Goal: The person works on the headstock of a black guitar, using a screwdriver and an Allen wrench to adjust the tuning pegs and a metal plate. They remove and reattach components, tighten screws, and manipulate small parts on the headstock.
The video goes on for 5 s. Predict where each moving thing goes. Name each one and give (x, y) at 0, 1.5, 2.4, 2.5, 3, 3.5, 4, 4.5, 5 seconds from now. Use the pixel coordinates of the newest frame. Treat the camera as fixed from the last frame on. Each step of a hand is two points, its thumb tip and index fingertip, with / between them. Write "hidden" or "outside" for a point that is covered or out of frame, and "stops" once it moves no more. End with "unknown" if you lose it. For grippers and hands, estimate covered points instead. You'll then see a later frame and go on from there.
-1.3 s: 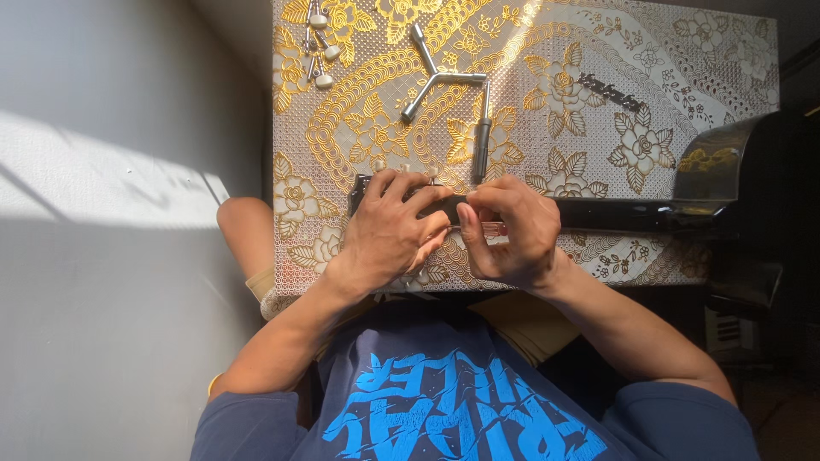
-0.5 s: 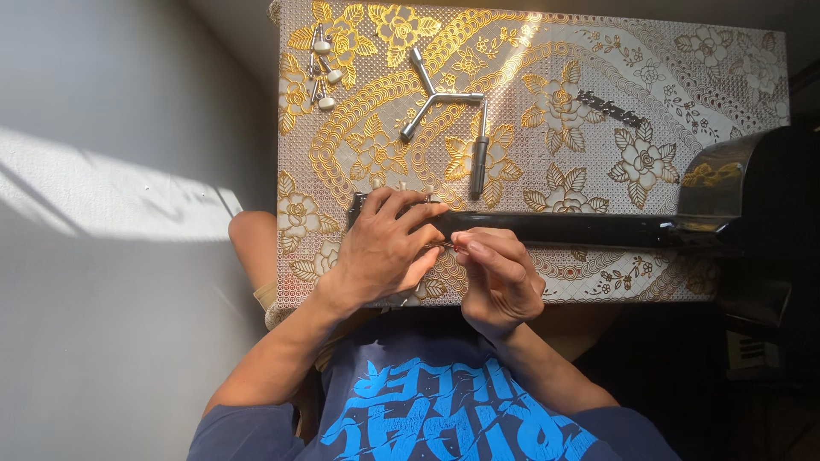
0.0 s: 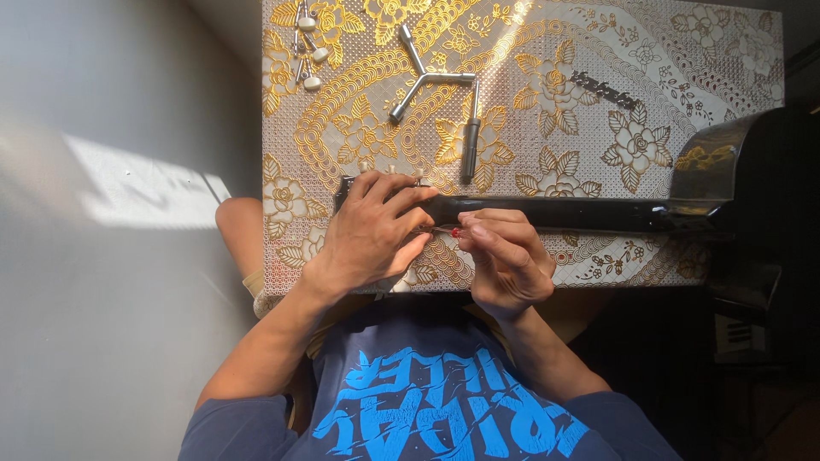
right hand: (460, 239)/(466, 231) (472, 237)/(475, 227) (468, 240)/(487, 226) (471, 244)/(479, 234) (473, 239)/(484, 227) (481, 233)/(481, 223) (468, 244)/(473, 232) (468, 240)/(478, 228) (466, 241)/(484, 232)

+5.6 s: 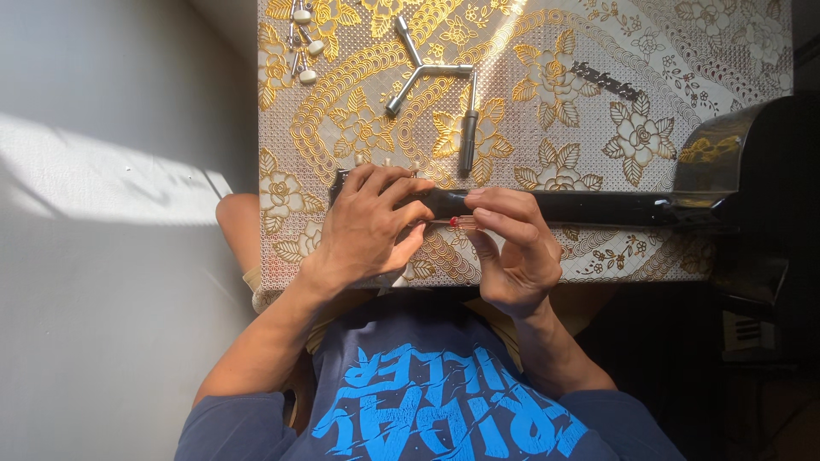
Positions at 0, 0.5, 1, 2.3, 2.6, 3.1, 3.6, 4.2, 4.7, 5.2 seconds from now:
small red-handled screwdriver: (456, 222) (458, 222) (458, 222) (458, 224) (459, 221) (523, 221) (489, 258) (457, 291) (456, 293) (516, 230)
left hand: (423, 224)/(423, 218) (424, 224)/(425, 219) (425, 223)/(424, 218) (429, 222)/(420, 218) (427, 222)/(420, 218) (427, 222)/(422, 219) (431, 220)/(431, 220) (426, 235)/(423, 237) (424, 236)/(421, 238) (432, 232)/(427, 232)
right hand: (463, 228)/(474, 213) (466, 230)/(477, 217) (462, 229)/(479, 214) (463, 229)/(477, 217) (466, 226)/(477, 210) (552, 207)/(568, 187) (439, 235)/(435, 222) (428, 241)/(423, 237) (427, 244)/(421, 240) (448, 234)/(443, 231)

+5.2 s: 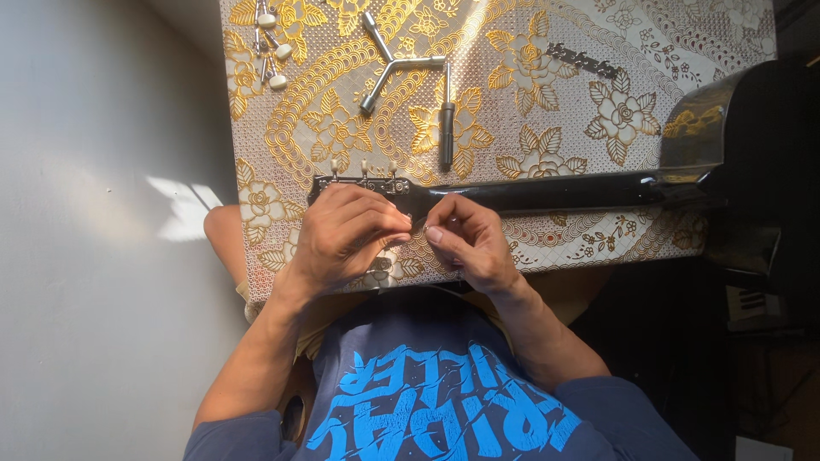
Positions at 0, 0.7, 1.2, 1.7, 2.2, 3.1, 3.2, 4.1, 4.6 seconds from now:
small red-handled screwdriver: (501, 220) (570, 137) (568, 138) (567, 136) hidden hidden hidden hidden hidden
left hand: (411, 231)/(406, 231) (365, 184)/(371, 175) outside (333, 7)/(324, 13) (353, 246)/(340, 234) (320, 184)/(302, 178) (254, 126)/(244, 120) (242, 19)/outside (339, 221)/(338, 197)
right hand: (430, 230)/(426, 228) (561, 116)/(569, 125) (551, 126)/(564, 139) (549, 126)/(561, 136) (546, 125)/(555, 133) (545, 127)/(554, 134) (545, 126)/(554, 133) (543, 131)/(557, 136) (547, 122)/(543, 118)

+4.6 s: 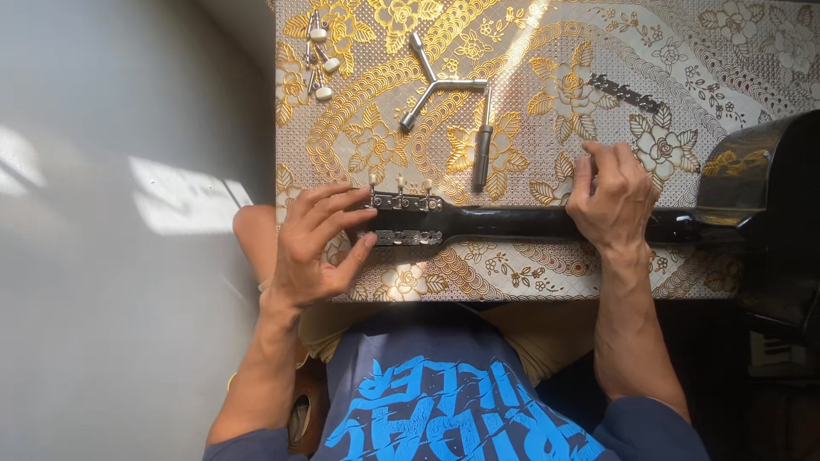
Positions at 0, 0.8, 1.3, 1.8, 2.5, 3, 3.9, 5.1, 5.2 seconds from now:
small red-handled screwdriver: hidden (386, 243) (363, 245) (345, 240) (342, 249) (345, 248) (348, 251) stops
left hand: (377, 235)/(379, 213) (359, 248)/(356, 234) (357, 248)/(354, 236) (366, 250)/(359, 236) (369, 250)/(359, 234) (370, 250)/(356, 239) (361, 248)/(355, 241) (354, 242)/(351, 242) (355, 242)/(351, 242)
right hand: (587, 153)/(583, 149) (381, 251)/(394, 231) (363, 253)/(365, 235) (354, 250)/(343, 236) (343, 266)/(340, 255) (356, 252)/(342, 240) (357, 256)/(342, 247) (364, 255)/(357, 237) (364, 255)/(354, 240)

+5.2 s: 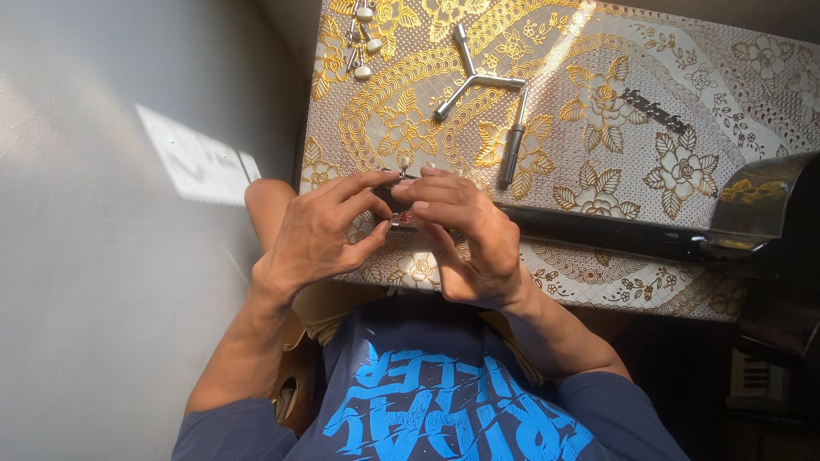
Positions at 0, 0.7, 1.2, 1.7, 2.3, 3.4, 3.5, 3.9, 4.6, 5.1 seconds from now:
small red-handled screwdriver: (405, 218) (407, 222) (461, 230) hidden hidden hidden hidden (719, 188) hidden hidden
shiny chrome tuner plate: (418, 221) (418, 221) (418, 221) (418, 221) (418, 221) (455, 201) (456, 203) (420, 207) (460, 223) (477, 246)
dark metal tuner plate: (655, 111) (655, 111) (655, 111) (655, 111) (655, 111) (655, 111) (655, 111) (645, 107) (497, 208) (471, 235)
left hand: (388, 218)/(384, 217) (386, 219)/(382, 219) (387, 219)/(378, 222) (387, 213)/(380, 216) outside/(336, 7) (444, 204)/(440, 189) (441, 199)/(442, 189) (408, 188)/(404, 168) (454, 206)/(446, 168) (473, 228)/(467, 183)
right hand: (415, 224)/(409, 207) (408, 230)/(413, 216) (476, 228)/(462, 212) (434, 227)/(432, 210) (441, 229)/(444, 215) (471, 215)/(469, 200) (468, 221)/(472, 197) (663, 111)/(677, 88) (502, 210)/(494, 207) (464, 242)/(463, 242)

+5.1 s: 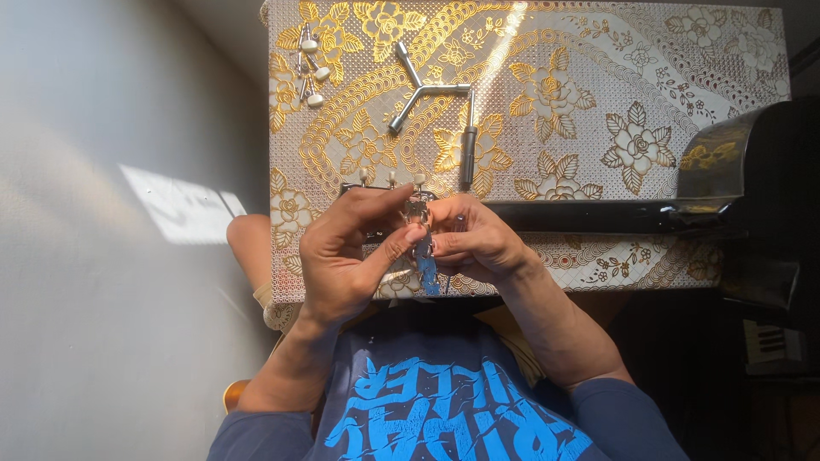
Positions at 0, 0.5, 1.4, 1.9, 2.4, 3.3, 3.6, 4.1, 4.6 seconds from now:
shiny chrome tuner plate: (424, 246) (428, 255) (428, 262) (427, 263) (422, 254) stops
dark metal tuner plate: (430, 237) (432, 255) hidden hidden hidden hidden hidden hidden hidden
left hand: (418, 230)/(402, 188) (424, 238)/(416, 200) (421, 244)/(413, 208) (420, 244)/(412, 209) (417, 236)/(404, 197) stops
right hand: (422, 245)/(420, 245) (418, 259)/(416, 256) stops

